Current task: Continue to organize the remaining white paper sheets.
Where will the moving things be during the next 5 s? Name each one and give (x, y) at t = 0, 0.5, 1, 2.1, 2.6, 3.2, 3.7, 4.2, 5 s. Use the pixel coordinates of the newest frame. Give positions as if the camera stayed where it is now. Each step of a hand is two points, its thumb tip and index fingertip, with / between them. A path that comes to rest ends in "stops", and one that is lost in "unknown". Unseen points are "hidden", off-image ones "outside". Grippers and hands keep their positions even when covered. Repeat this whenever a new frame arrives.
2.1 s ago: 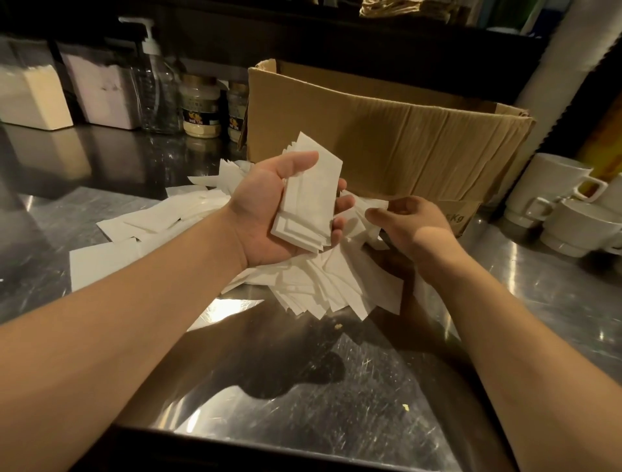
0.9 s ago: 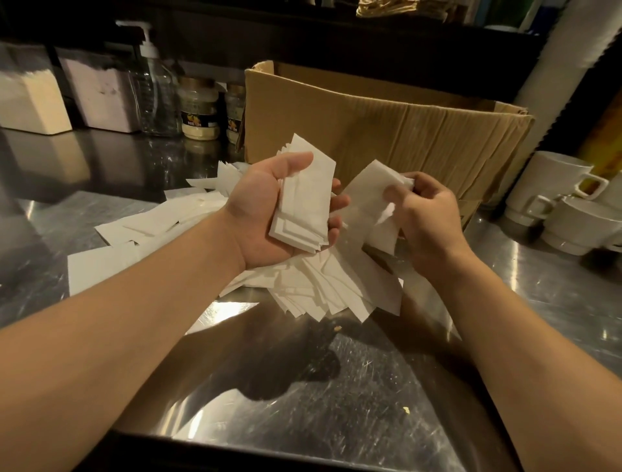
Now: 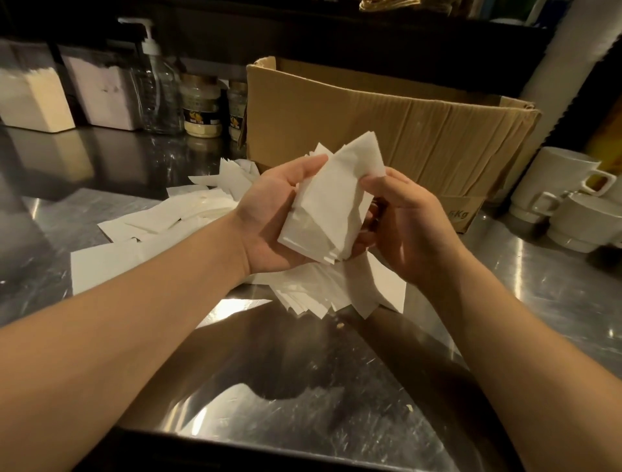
stack of white paper sheets: (316, 214) (318, 207) (312, 203) (312, 211) (325, 222) (319, 218) (299, 193) (294, 192) (288, 183)
white paper sheet: (340, 195) (324, 202) (321, 200) (379, 211) (340, 218) hidden hidden hidden hidden
left hand: (331, 163)/(360, 190) (334, 166)/(353, 192) (328, 163)/(346, 186) (317, 155)/(344, 187) (340, 152)/(376, 196) (348, 191)/(368, 199) (316, 157)/(344, 179) (309, 156)/(334, 177) (292, 145)/(321, 163)
right hand: (359, 184)/(349, 181) (347, 179)/(361, 163) (330, 208)/(329, 205) (379, 185)/(370, 188) (343, 191)/(350, 178) (350, 181)/(347, 167) (377, 195)/(374, 192) (366, 214)/(359, 217) (368, 238)/(379, 260)

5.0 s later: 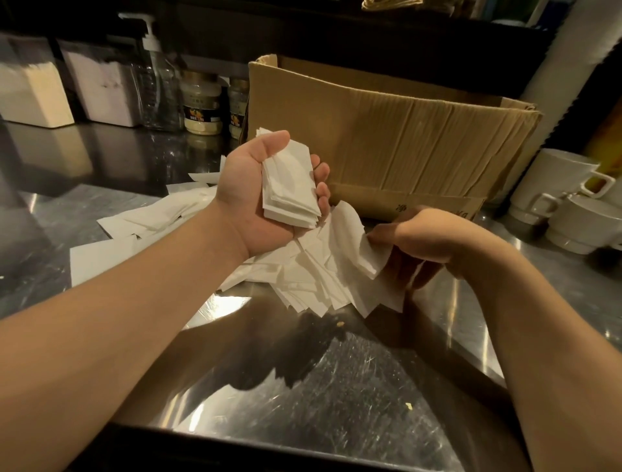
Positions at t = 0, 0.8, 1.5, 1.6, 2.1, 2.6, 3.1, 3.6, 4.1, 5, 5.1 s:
stack of white paper sheets: (290, 181) (290, 183) (289, 183) (290, 184) (291, 186) (292, 184) (311, 212) (325, 208) (317, 202) (309, 196) (310, 198)
white paper sheet: (356, 238) (373, 232) (349, 270) (350, 270) (351, 270) (354, 271) (346, 207) (335, 203) (331, 195) (320, 200) (320, 200)
left hand: (294, 142)/(322, 161) (296, 144)/(322, 162) (298, 144)/(323, 162) (298, 145)/(325, 163) (300, 146)/(325, 166) (301, 148)/(324, 165) (340, 175)/(365, 190) (344, 162)/(366, 190) (325, 147)/(355, 183) (314, 146)/(342, 182) (315, 149)/(344, 182)
right hand: (368, 237)/(379, 259) (363, 213)/(356, 217) (339, 278)/(321, 245) (339, 273)/(326, 245) (335, 279)/(311, 243) (336, 248)/(333, 238) (368, 173)/(362, 170) (365, 164)/(379, 146) (348, 189)/(348, 172) (318, 225)/(319, 187) (334, 209)/(326, 183)

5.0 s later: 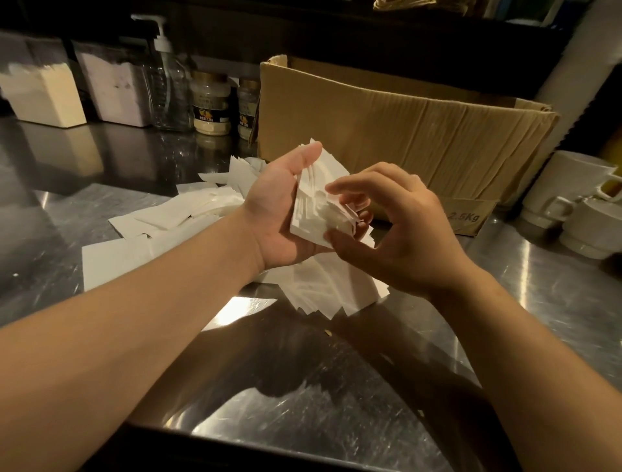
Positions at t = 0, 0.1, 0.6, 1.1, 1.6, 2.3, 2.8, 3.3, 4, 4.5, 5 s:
stack of white paper sheets: (320, 198) (321, 199) (320, 199) (333, 213) (336, 222) (324, 203) (331, 208) (316, 189) (295, 171) (296, 175) (297, 180)
white paper sheet: (330, 201) (330, 201) (331, 202) (404, 223) (353, 209) (334, 196) hidden hidden hidden hidden hidden
white paper sheet: hidden hidden hidden hidden hidden hidden hidden (358, 269) (334, 257) (332, 261) (372, 222)
left hand: (325, 147)/(352, 183) (326, 150)/(355, 183) (326, 150)/(354, 182) (352, 170)/(376, 194) (365, 168)/(384, 194) (339, 156)/(362, 188) (353, 175)/(371, 184) (335, 150)/(361, 174) (302, 132)/(333, 155) (305, 136)/(334, 160) (307, 143)/(330, 161)
right hand: (329, 227)/(330, 188) (345, 210)/(337, 184) (342, 211)/(338, 195) (387, 174)/(376, 179) (381, 173)/(385, 150) (341, 211)/(345, 199) (314, 269)/(361, 129) (367, 175)/(391, 129) (318, 270)/(328, 226) (337, 257)/(337, 225) (371, 199)/(369, 201)

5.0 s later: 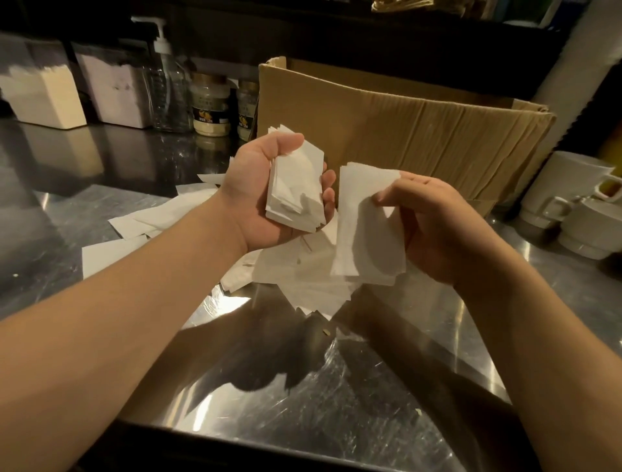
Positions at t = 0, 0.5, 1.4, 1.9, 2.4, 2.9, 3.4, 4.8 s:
stack of white paper sheets: (295, 181) (322, 217) (328, 223) (365, 194) (456, 243) (449, 264) (443, 263) (450, 273)
white paper sheet: (369, 222) (348, 201) (332, 225) hidden hidden hidden hidden hidden
left hand: (305, 144)/(328, 162) (343, 161)/(372, 190) (354, 185)/(377, 204) (344, 156)/(377, 197) (454, 262)/(438, 242) (452, 294)/(436, 230) (443, 292)/(427, 246) (443, 290)/(434, 254)
right hand: (369, 199)/(367, 201) (368, 184)/(359, 182) (348, 207)/(349, 171) (388, 196)/(383, 177) (465, 263)/(470, 232) (448, 281)/(448, 244) (461, 312)/(464, 222) (460, 286)/(453, 241)

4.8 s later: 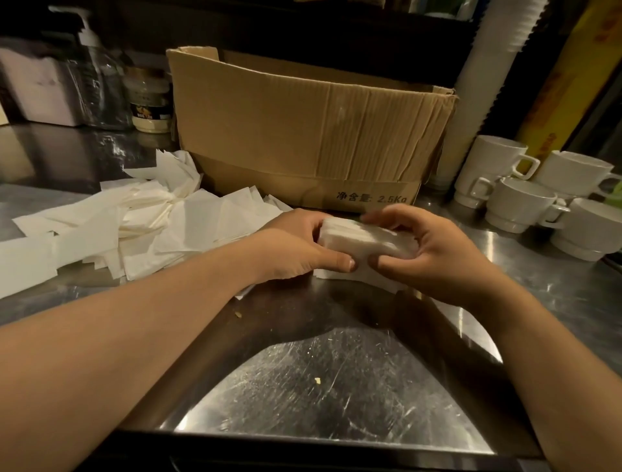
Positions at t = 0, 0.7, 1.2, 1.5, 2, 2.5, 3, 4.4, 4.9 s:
stack of white paper sheets: (364, 249) (370, 234) (372, 231) (365, 241) (363, 243) (357, 209) (331, 220) (339, 253) (338, 254)
left hand: (358, 266)/(354, 233) (365, 239)/(350, 199) (355, 249)/(340, 225) (370, 265)/(354, 233) (364, 256)/(351, 231) (365, 217)/(372, 193) (353, 225)/(359, 199) (366, 258)/(383, 245) (369, 264)/(390, 244)
right hand: (373, 261)/(364, 218) (361, 251)/(362, 210) (384, 252)/(386, 215) (382, 260)/(371, 229) (368, 254)/(367, 216) (376, 218)/(355, 215) (377, 210)/(388, 204) (369, 234)/(363, 214) (365, 233)/(362, 219)

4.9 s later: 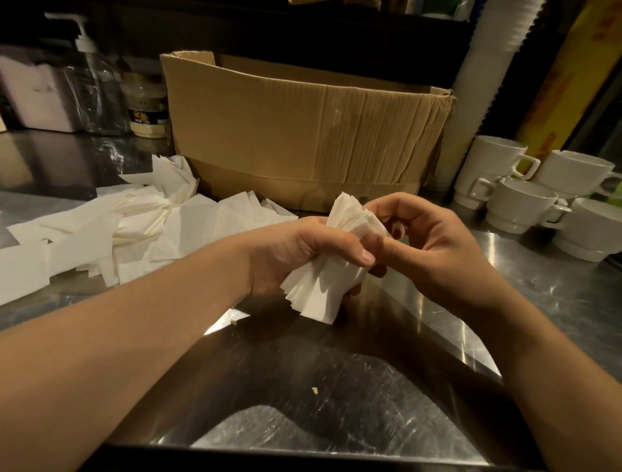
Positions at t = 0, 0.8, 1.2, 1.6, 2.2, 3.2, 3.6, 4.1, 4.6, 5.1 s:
stack of white paper sheets: (334, 259) (335, 258) (336, 266) (361, 242) (357, 250) (348, 251) (348, 250) (349, 254) (346, 251) (345, 250)
left hand: (365, 269)/(388, 248) (361, 254)/(375, 248) (355, 280)/(379, 268) (351, 252)/(338, 230) (362, 267)/(351, 239) (354, 273)/(352, 240) (348, 272)/(350, 242) (354, 272)/(355, 247) (360, 270)/(360, 243) (360, 269)/(355, 242)
right hand: (362, 238)/(359, 223) (375, 219)/(370, 202) (359, 252)/(345, 220) (379, 241)/(381, 220) (373, 260)/(374, 216) (338, 259)/(321, 219) (348, 246)/(326, 210) (346, 226)/(338, 220) (328, 232)/(327, 227) (339, 212)/(338, 215)

